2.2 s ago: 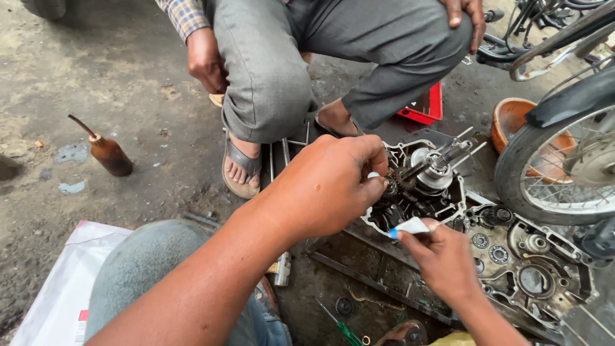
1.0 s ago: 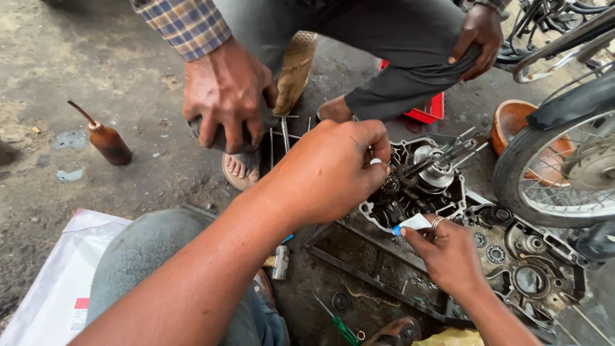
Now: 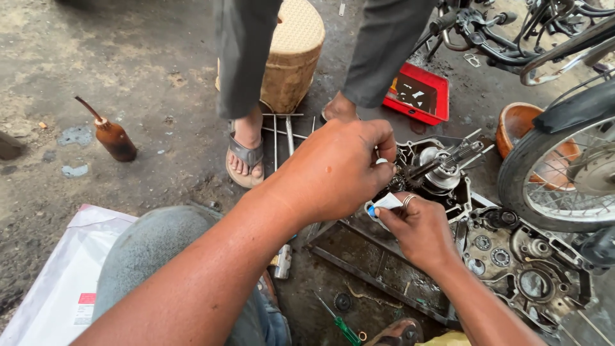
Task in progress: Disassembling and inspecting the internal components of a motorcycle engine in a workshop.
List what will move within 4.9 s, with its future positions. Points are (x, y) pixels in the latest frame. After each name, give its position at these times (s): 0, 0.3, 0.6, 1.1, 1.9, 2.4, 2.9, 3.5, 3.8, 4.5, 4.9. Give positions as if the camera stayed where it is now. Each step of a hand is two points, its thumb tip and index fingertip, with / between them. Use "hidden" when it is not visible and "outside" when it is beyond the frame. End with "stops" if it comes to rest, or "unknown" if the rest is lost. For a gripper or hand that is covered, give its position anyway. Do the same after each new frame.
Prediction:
white sealant tube with blue nozzle: (387, 203) (397, 201) (392, 194) (385, 194) (381, 199) (389, 196) (390, 196) (389, 186) stops
small white tube cap: (381, 161) (381, 161) (380, 161) (378, 160) (376, 160) (377, 160) (377, 158) (373, 158) (372, 156) stops
left hand: (388, 170)/(382, 161) (387, 170)/(380, 160) (389, 170)/(380, 159) (383, 168)/(380, 158) (384, 165)/(379, 158) (385, 167)/(379, 158) (382, 164)/(378, 157) (379, 162)/(376, 154) (379, 162)/(374, 152) (378, 159)/(373, 150) (378, 157)/(375, 148)
right hand: (378, 213)/(379, 208) (388, 209)/(389, 208) (382, 205)/(382, 199) (375, 203)/(374, 195) (372, 207)/(373, 202) (381, 204)/(383, 200) (380, 204)/(382, 197) (371, 189)/(375, 182) (380, 181)/(382, 182) (377, 167)/(379, 170) (376, 193)/(379, 190)

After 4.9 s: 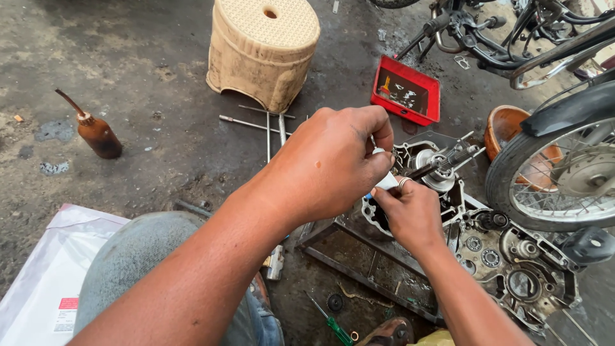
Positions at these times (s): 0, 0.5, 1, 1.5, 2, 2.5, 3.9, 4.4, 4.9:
white sealant tube with blue nozzle: (385, 184) (392, 166) (399, 146) hidden hidden hidden hidden hidden (383, 137)
small white tube cap: (379, 151) (379, 151) (368, 131) (375, 120) stops
left hand: (384, 156)/(380, 147) (384, 158)/(378, 149) (375, 134)/(368, 127) (392, 124)/(374, 120) (384, 118)/(376, 113) (385, 117)/(377, 112) (381, 117)/(373, 120) stops
right hand: (374, 190)/(377, 187) (374, 182)/(380, 182) (385, 152)/(390, 146) (387, 171)/(384, 156) (383, 177)/(381, 161) (377, 154)/(375, 148) (384, 152)/(382, 144) (381, 152)/(373, 143) (384, 152)/(392, 141)

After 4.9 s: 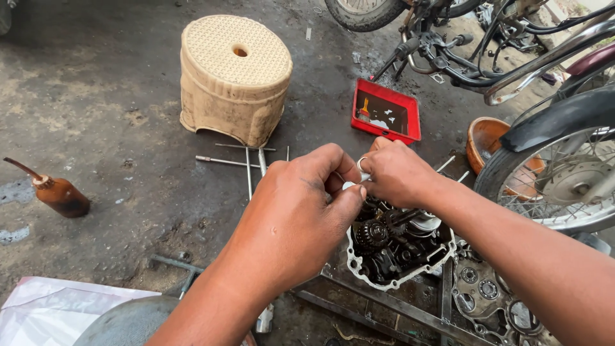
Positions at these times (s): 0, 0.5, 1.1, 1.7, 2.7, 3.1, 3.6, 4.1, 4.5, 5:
white sealant tube with blue nozzle: (364, 176) (364, 172) (364, 168) (366, 171) (370, 173) (364, 177) (374, 176) (370, 186) (379, 177) (382, 176)
small white tube cap: (349, 185) (350, 186) (347, 185) (347, 186) (346, 182) (341, 194) (345, 179) (339, 179) (346, 150) (350, 146)
left hand: (357, 189)/(348, 190) (356, 192)/(348, 188) (355, 191)/(347, 187) (356, 192)/(347, 186) (350, 187)/(344, 182) (346, 198)/(340, 190) (348, 178)/(344, 169) (343, 180)/(340, 169) (350, 151)/(342, 148) (354, 141)/(346, 141)
right hand: (366, 191)/(374, 179) (352, 190)/(350, 183) (363, 180)/(358, 170) (365, 183)/(360, 174) (368, 185)/(365, 176) (365, 185)/(360, 178) (374, 185)/(366, 176) (375, 196)/(373, 188) (381, 187)/(371, 177) (385, 185)/(377, 176)

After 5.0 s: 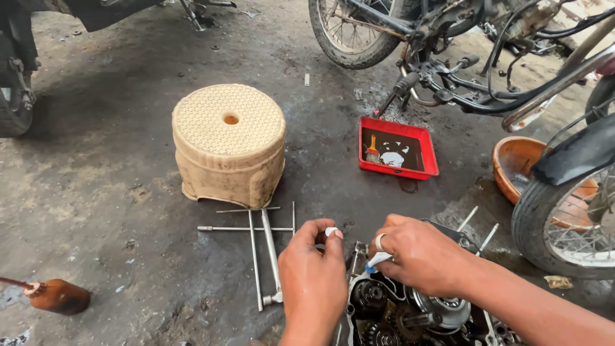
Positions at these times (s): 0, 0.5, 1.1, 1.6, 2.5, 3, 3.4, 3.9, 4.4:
white sealant tube with blue nozzle: (379, 259) (378, 255) (378, 261) (361, 263) (386, 256) (381, 257) (374, 248) (387, 254) (394, 251)
right hand: (383, 270)/(373, 258) (381, 266)/(371, 254) (379, 273)/(370, 260) (366, 279)/(351, 267) (388, 268)/(378, 256) (384, 269)/(373, 259) (376, 260)/(368, 249) (388, 268)/(375, 258) (395, 263)/(384, 253)

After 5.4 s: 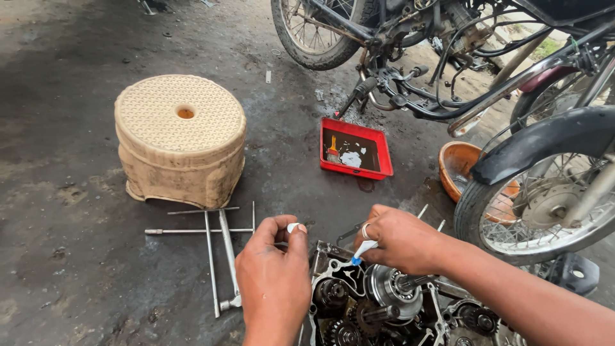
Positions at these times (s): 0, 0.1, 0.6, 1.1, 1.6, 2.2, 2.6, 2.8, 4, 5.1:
white sealant tube with blue nozzle: (365, 248) (368, 239) (369, 243) (363, 240) (363, 241) (373, 235) (371, 234) (380, 230) (387, 227) (396, 224)
right hand: (365, 259)/(355, 249) (368, 252)/(356, 242) (370, 255)/(358, 246) (363, 252)/(356, 244) (364, 253)/(357, 245) (373, 245)/(367, 237) (372, 245)/(364, 238) (379, 242)/(370, 231) (385, 240)/(376, 230) (393, 235)/(388, 228)

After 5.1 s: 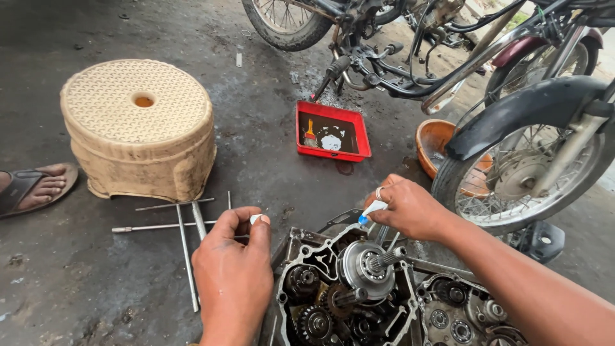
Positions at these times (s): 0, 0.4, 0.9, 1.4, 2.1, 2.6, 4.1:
white sealant tube with blue nozzle: (375, 208) (382, 210) (377, 211) (385, 214) (386, 214) (387, 214) (424, 252)
right hand: (372, 219)/(367, 212) (379, 222)/(376, 213) (375, 221)/(371, 216) (382, 225)/(378, 219) (382, 224)/(379, 217) (383, 225)/(380, 217) (417, 261)/(413, 251)

